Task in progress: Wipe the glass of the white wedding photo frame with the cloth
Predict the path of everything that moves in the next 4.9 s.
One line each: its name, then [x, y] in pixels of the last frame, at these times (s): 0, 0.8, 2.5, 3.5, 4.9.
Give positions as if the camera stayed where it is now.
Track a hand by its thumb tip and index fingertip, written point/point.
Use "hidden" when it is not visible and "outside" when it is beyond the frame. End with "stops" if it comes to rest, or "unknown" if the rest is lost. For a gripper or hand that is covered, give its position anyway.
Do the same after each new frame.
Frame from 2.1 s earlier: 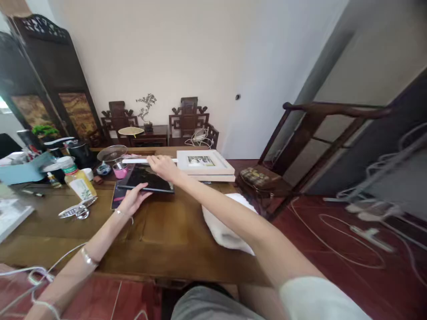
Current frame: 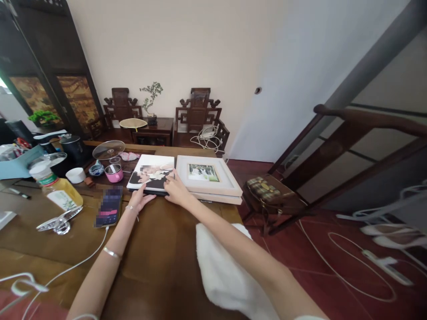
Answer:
white wedding photo frame: [204, 173] [204, 173] [205, 172] [209, 174] [159, 285]
folded white cloth: [230, 271] [230, 271] [230, 271] [230, 271] [250, 228]
left hand: [147, 183]/[146, 184] [148, 180]/[148, 182] [150, 183]/[146, 184] [179, 180]/[177, 181] [122, 276]/[119, 272]
right hand: [166, 195]/[164, 188] [183, 188]/[179, 176] [227, 182]/[231, 179] [236, 176]/[238, 175] [263, 251]/[252, 240]

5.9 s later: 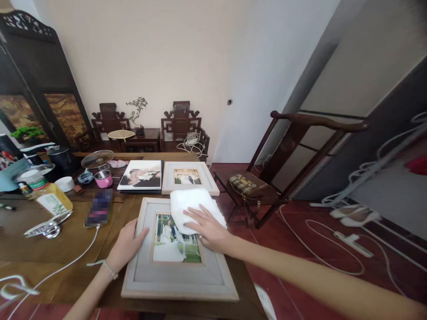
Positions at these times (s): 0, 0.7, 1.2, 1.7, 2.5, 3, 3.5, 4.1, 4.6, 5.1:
white wedding photo frame: [176, 242] [176, 232] stops
folded white cloth: [195, 210] [198, 202] [204, 225] [201, 211] [202, 238] [202, 213] [202, 217] [199, 239] [202, 196] [200, 249]
left hand: [148, 227]/[146, 221] [155, 216]/[161, 206] [160, 222]/[162, 211] [159, 222]/[165, 211] [158, 222]/[165, 211] [157, 223]/[163, 212] [155, 222]/[161, 212] stops
right hand: [204, 235]/[184, 226] [207, 224]/[188, 216] [205, 247]/[186, 237] [207, 232]/[187, 225] [204, 263]/[180, 249] [207, 236]/[184, 229] [214, 239]/[186, 229] [201, 260]/[184, 263] [210, 212]/[190, 207] [207, 271]/[182, 275]

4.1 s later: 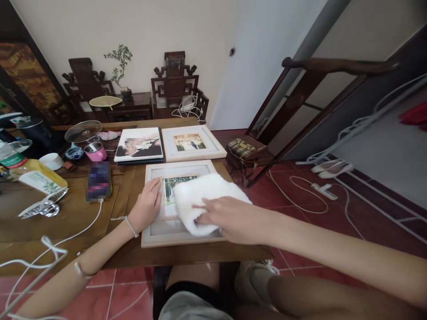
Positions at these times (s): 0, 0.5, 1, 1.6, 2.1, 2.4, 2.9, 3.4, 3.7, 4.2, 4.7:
folded white cloth: [207, 201] [205, 160] [211, 210] [205, 166] [202, 209] [200, 176] [204, 204] [196, 177] [197, 173] [195, 218] [184, 207]
left hand: [161, 192]/[164, 181] [159, 193]/[163, 182] [161, 192]/[165, 180] [162, 192]/[165, 180] [161, 192]/[165, 180] [160, 192]/[164, 180] [162, 193]/[164, 179] [156, 195]/[164, 180] [156, 195]/[164, 180] [156, 195]/[163, 180] [157, 183]/[160, 176]
right hand: [220, 220]/[200, 226] [223, 173]/[198, 172] [230, 230]/[202, 237] [211, 187]/[190, 180] [211, 232]/[184, 229] [211, 196]/[189, 189] [215, 230]/[187, 227] [208, 195]/[182, 189] [200, 195]/[181, 187] [210, 242]/[183, 244] [175, 238]/[165, 230]

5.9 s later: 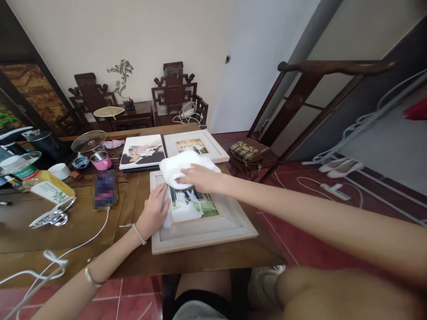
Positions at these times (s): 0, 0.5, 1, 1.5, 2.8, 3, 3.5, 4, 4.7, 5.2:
folded white cloth: [187, 169] [233, 184] [224, 187] [227, 184] [204, 212] [203, 197] [209, 176] [222, 219] [212, 190] [199, 158]
right hand: [193, 182]/[177, 183] [234, 202]/[217, 202] [230, 206]/[209, 198] [225, 202]/[207, 198] [216, 230]/[197, 233] [213, 209]/[193, 210] [216, 192]/[200, 193] [243, 246]/[210, 246] [218, 210]/[195, 207] [222, 171]/[196, 169]

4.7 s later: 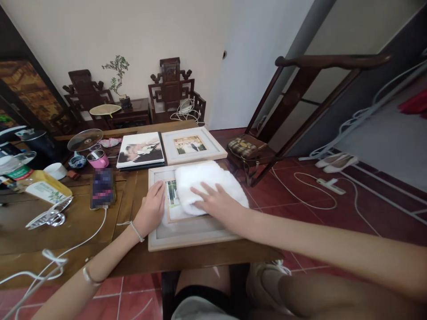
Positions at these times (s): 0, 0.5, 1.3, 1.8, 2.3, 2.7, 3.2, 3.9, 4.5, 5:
folded white cloth: [208, 187] [195, 155] [214, 206] [204, 167] [211, 209] [208, 192] [214, 186] [211, 207] [209, 192] [204, 204]
right hand: [214, 206]/[192, 204] [218, 168]/[192, 166] [229, 230]/[202, 227] [220, 187]/[192, 177] [228, 230]/[199, 233] [221, 211]/[190, 206] [219, 209]/[192, 200] [220, 233]/[194, 229] [217, 216]/[189, 211] [216, 225]/[187, 223]

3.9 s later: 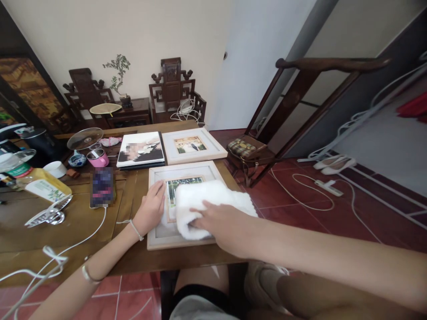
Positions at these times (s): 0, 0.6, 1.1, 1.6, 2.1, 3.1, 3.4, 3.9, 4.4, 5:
folded white cloth: [211, 207] [210, 192] [205, 203] [198, 181] [197, 208] [197, 206] [192, 178] [195, 197] [200, 212] [196, 178]
right hand: [220, 232]/[194, 228] [218, 216]/[190, 211] [217, 225]/[187, 222] [204, 203]/[182, 198] [212, 228]/[184, 230] [208, 228]/[181, 228] [198, 197]/[177, 192] [192, 231]/[176, 217] [198, 252]/[178, 234] [195, 201]/[178, 193]

